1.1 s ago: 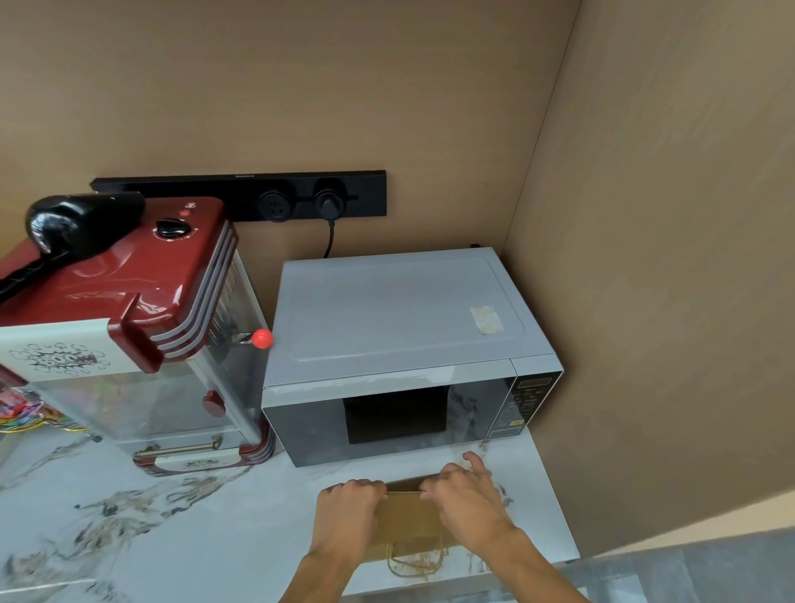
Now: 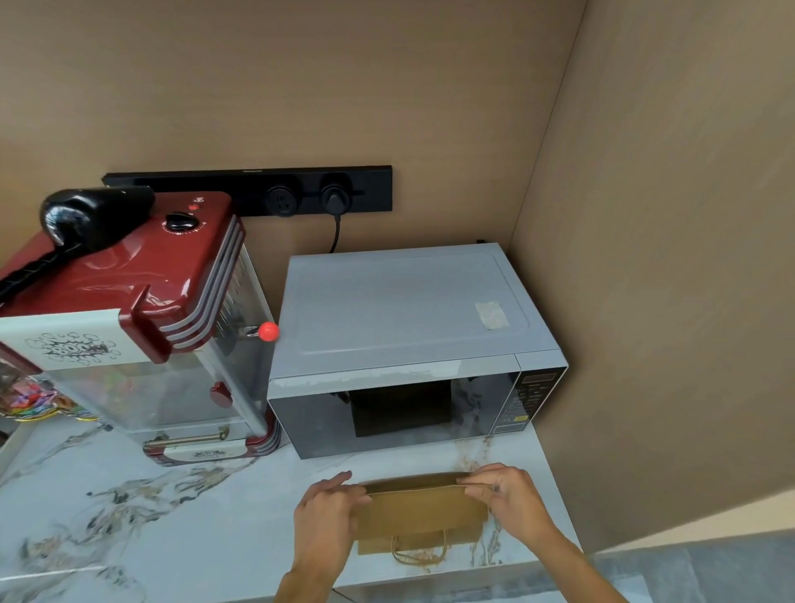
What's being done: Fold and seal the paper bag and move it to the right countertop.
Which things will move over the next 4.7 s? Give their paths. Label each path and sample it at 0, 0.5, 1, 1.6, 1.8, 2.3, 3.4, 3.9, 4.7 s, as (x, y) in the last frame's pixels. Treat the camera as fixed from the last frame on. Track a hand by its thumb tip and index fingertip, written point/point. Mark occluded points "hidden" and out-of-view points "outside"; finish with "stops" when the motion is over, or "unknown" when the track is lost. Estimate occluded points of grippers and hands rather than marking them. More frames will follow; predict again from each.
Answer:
brown paper bag: (419, 515) (419, 514) (421, 461) (421, 309) (420, 274) (415, 293) hidden outside outside
left hand: (358, 496)/(369, 487) (364, 507)/(360, 497) (353, 429)/(354, 439) (311, 244)/(314, 245) (300, 206)/(303, 197) (302, 204)/(293, 220) outside outside outside
right hand: (466, 493)/(458, 485) (470, 497)/(474, 511) (481, 425)/(476, 428) (519, 243)/(513, 241) (527, 201)/(525, 199) (557, 232)/(541, 228) unknown

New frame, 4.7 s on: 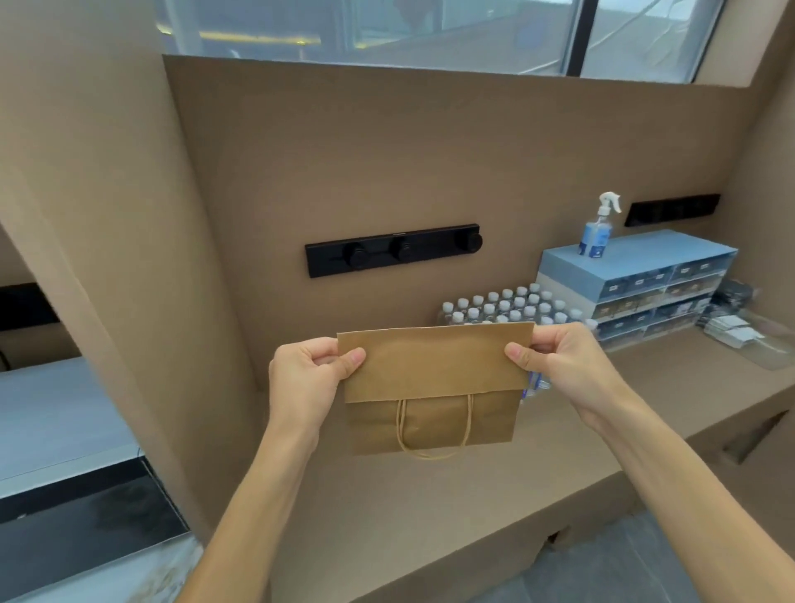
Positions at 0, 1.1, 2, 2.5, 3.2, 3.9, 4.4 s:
brown paper bag: (434, 388) (409, 432) (400, 466) (397, 476) (402, 465) stops
left hand: (362, 353)/(364, 348) (366, 439)/(366, 434) (370, 446)/(364, 454) (367, 459)/(373, 456) (350, 507)/(361, 479) (344, 497)/(356, 476) (348, 458)/(354, 457)
right hand: (504, 347)/(496, 346) (443, 414)/(447, 414) (405, 434)/(422, 440) (398, 443)/(403, 447) (434, 432)/(440, 437) (441, 429)/(446, 438) (451, 437)/(440, 447)

